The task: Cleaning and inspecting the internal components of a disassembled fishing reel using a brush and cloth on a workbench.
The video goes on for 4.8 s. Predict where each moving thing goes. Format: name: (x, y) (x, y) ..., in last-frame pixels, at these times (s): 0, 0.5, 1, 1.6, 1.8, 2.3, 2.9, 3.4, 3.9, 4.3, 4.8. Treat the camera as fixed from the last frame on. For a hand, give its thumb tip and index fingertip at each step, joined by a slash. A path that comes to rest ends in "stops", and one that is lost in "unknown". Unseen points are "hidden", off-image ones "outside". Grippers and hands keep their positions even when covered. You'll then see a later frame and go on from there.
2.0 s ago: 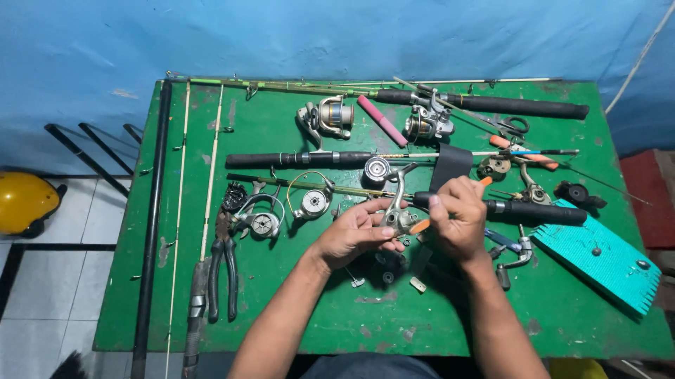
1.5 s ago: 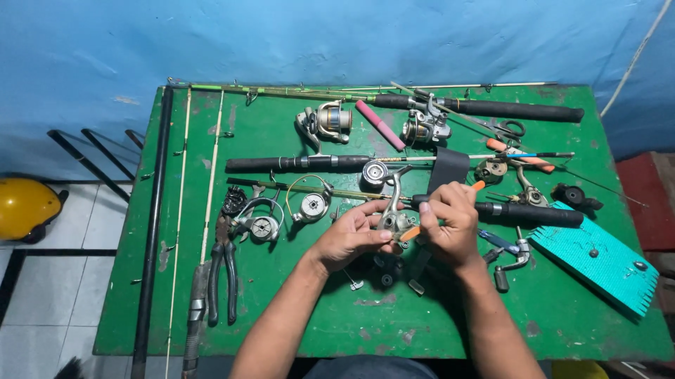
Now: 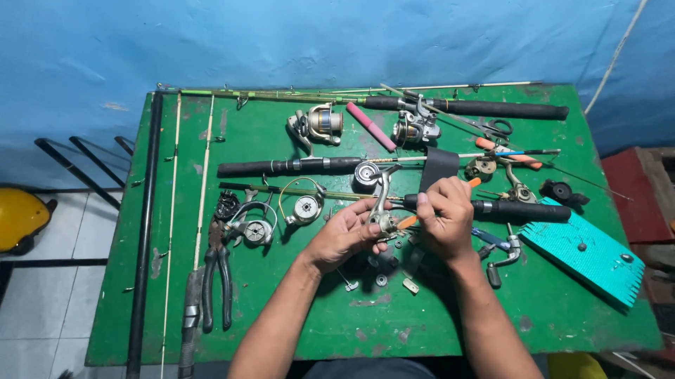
right hand: (419, 194)/(432, 218) (413, 201)/(421, 225) (408, 206)/(420, 225) (410, 205)/(421, 224) (411, 203)/(421, 224) (409, 203)/(418, 224) (412, 201)/(423, 222) (409, 204)/(419, 225) (418, 199)/(431, 220) (416, 200)/(428, 221) (407, 206)/(421, 225)

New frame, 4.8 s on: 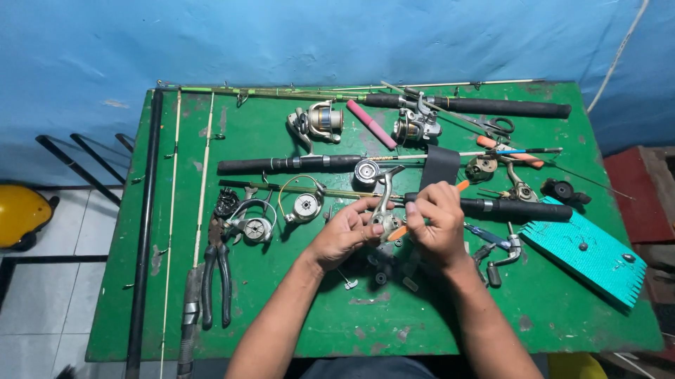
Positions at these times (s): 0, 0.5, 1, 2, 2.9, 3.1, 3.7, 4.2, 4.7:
silver fishing reel body: (384, 217) (384, 216) (382, 216) (363, 202) (365, 199) (364, 197) (367, 201) stops
orange toothbrush: (426, 213) (423, 213) (432, 210) (429, 196) (435, 199) (436, 196) (426, 193) (440, 191) (426, 198)
left hand: (384, 227)/(392, 203) (386, 227)/(393, 204) (385, 226)/(392, 202) (373, 210)/(377, 186) (379, 210)/(381, 206) (377, 209)/(379, 203) (380, 212)/(381, 209) (383, 213)/(385, 212) (386, 214)/(388, 208)
right hand: (406, 204)/(420, 224) (402, 207)/(416, 224) (414, 199)/(425, 221) (437, 191)/(425, 202) (412, 199)/(420, 183) (422, 199)/(427, 188) (403, 194)/(403, 190) (419, 192)/(418, 191) (400, 202)/(402, 199)

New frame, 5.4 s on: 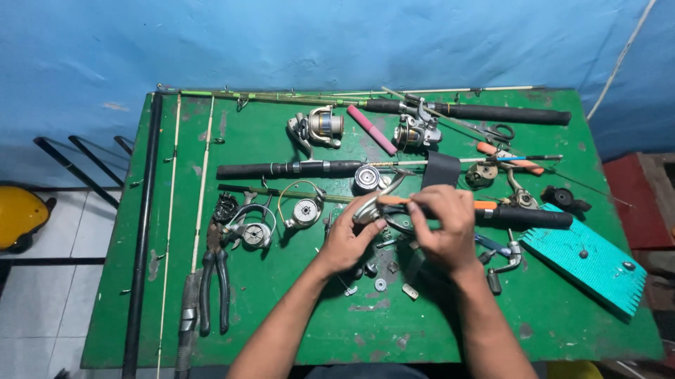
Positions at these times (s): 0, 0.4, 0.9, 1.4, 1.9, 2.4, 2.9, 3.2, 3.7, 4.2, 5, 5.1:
silver fishing reel body: (369, 208) (370, 205) (347, 195) (347, 198) (348, 198) (350, 200) (354, 204) (359, 205) (356, 203) (359, 204) (368, 215) (371, 213)
orange toothbrush: (432, 203) (411, 213) (437, 188) (415, 224) (430, 231) (457, 240) stops
grey cloth rag: hidden hidden (441, 289) (441, 289) (441, 289) (441, 289) (474, 268) (447, 208) (415, 223) (431, 221) (381, 212) (393, 197)
left hand: (384, 223)/(382, 195) (383, 226)/(382, 193) (362, 206)/(359, 179) (360, 205)/(362, 181) (361, 205)/(359, 180) (364, 207)/(361, 181) (371, 216)/(370, 188) (376, 219)/(375, 193) (373, 213)/(371, 190) (375, 215)/(372, 191) (374, 225)/(384, 191) (375, 225)/(384, 194)
right hand: (408, 202)/(410, 201) (389, 215)/(388, 214) (445, 193)/(442, 185) (417, 231)/(416, 223) (449, 229)/(449, 222) (455, 272)/(462, 268) (487, 267)/(483, 262) (453, 220)/(446, 202) (420, 214)/(411, 205) (417, 208)/(426, 215) (381, 223)/(372, 210) (398, 205)/(392, 192)

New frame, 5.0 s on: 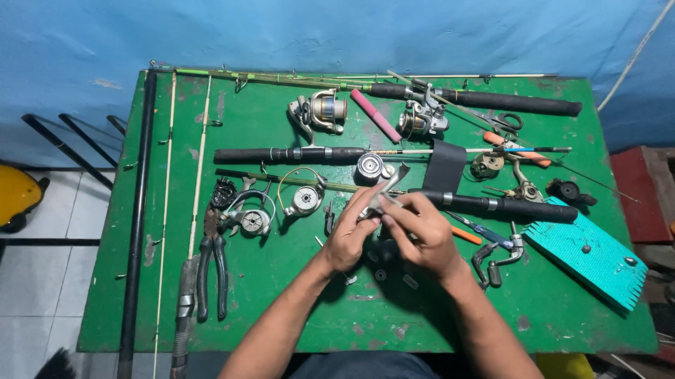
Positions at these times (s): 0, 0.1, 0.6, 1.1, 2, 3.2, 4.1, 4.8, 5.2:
silver fishing reel body: (372, 205) (375, 204) (381, 208) (381, 200) (385, 200) (379, 209) (361, 206) (359, 214) (364, 214)
grey cloth rag: (386, 203) (399, 188) (399, 194) (383, 211) (379, 215) (403, 197) (437, 208) (395, 234) (402, 240)
left hand: (378, 216)/(389, 181) (379, 217)/(389, 184) (386, 221)/(396, 186) (379, 224)/(392, 184) (377, 225)/(394, 184) (382, 224)/(395, 194) (344, 192)/(374, 203) (354, 191)/(370, 211) (362, 192)/(373, 214)
right hand: (386, 215)/(376, 201) (403, 196)/(398, 182) (400, 203)/(394, 190) (387, 221)/(381, 214) (385, 223)/(379, 214) (406, 198)/(402, 183) (457, 206)/(432, 199) (402, 243)/(384, 214) (397, 220)/(388, 227)

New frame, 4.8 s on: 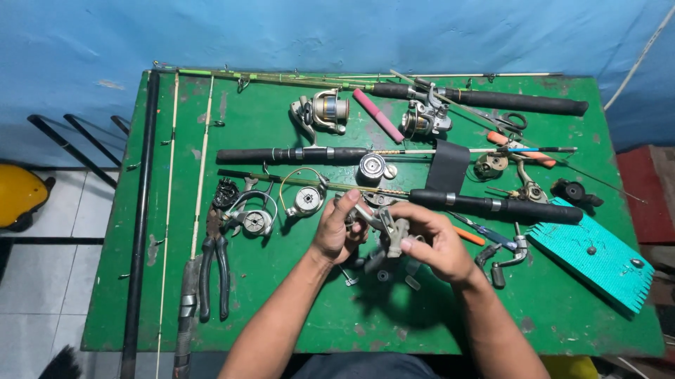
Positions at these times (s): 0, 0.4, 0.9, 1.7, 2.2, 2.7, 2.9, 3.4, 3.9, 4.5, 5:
silver fishing reel body: (361, 215) (366, 215) (361, 212) (366, 218) (365, 214) (373, 213) (370, 204) (383, 206) stops
grey cloth rag: (397, 236) (403, 242) (400, 242) (403, 246) (405, 243) (440, 217) (461, 198) (414, 208) (414, 202) (406, 207) (405, 209)
left hand: (356, 191)/(372, 212) (363, 193)/(375, 215) (354, 190)/(367, 214) (365, 195)/(374, 220) (358, 187)/(371, 215) (359, 190)/(390, 204) (351, 188)/(385, 188) (397, 213)/(405, 208) (400, 212)/(402, 210) (387, 205)/(394, 191) (385, 205)/(394, 181)
right hand: (403, 245)/(386, 215) (399, 221)/(390, 229) (392, 231)/(380, 224) (398, 227)/(392, 237) (398, 231)/(388, 233) (437, 184)/(419, 183) (478, 182)/(471, 169) (406, 195)/(402, 184) (407, 203)/(404, 186) (399, 204)/(394, 188) (398, 204)/(393, 192)

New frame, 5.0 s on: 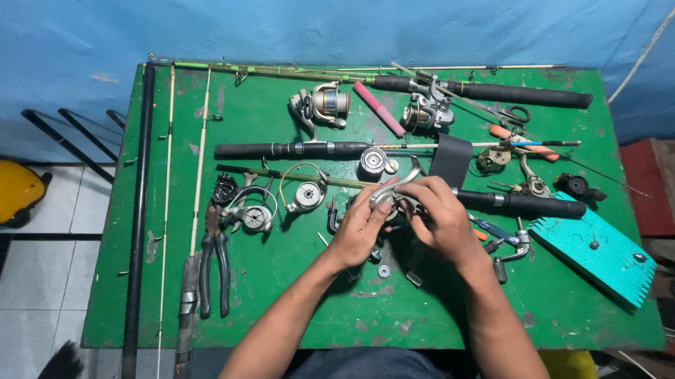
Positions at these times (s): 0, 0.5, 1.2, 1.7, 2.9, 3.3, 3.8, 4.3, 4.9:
grey cloth rag: (407, 204) (406, 202) (408, 202) (409, 208) (453, 184) (425, 189) (418, 193) (386, 222) (392, 214)
left hand: (387, 200)/(396, 176) (388, 203)/(398, 182) (391, 203)/(401, 191) (394, 206)/(404, 193) (384, 200)/(391, 172) (401, 217)/(402, 184) (399, 211)/(402, 180) (387, 214)/(396, 173) (376, 224)/(399, 176)
right hand: (401, 200)/(395, 187) (419, 197)/(406, 186) (415, 192)/(402, 184) (408, 200)/(396, 189) (448, 179)/(451, 174) (439, 187)/(427, 173) (433, 193)/(415, 172) (398, 218)/(377, 206) (403, 212)/(386, 201)

